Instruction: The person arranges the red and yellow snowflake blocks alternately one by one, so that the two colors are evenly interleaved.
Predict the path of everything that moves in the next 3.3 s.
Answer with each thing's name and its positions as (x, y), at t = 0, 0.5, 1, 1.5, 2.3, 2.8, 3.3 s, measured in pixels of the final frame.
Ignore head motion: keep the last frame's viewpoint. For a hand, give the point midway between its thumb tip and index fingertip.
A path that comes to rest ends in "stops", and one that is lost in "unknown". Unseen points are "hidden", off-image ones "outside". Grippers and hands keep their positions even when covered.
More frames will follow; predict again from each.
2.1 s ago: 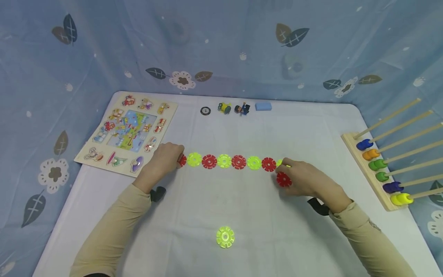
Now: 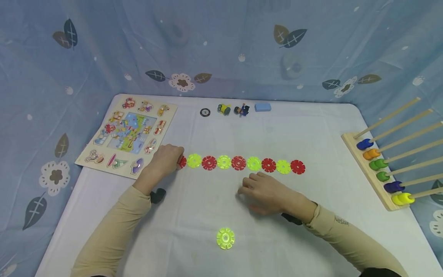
yellow snowflake block: (226, 239) (224, 238) (225, 235) (239, 216) (314, 169) stops
right hand: (246, 203) (223, 241) (226, 239) (238, 219) (314, 172) stops

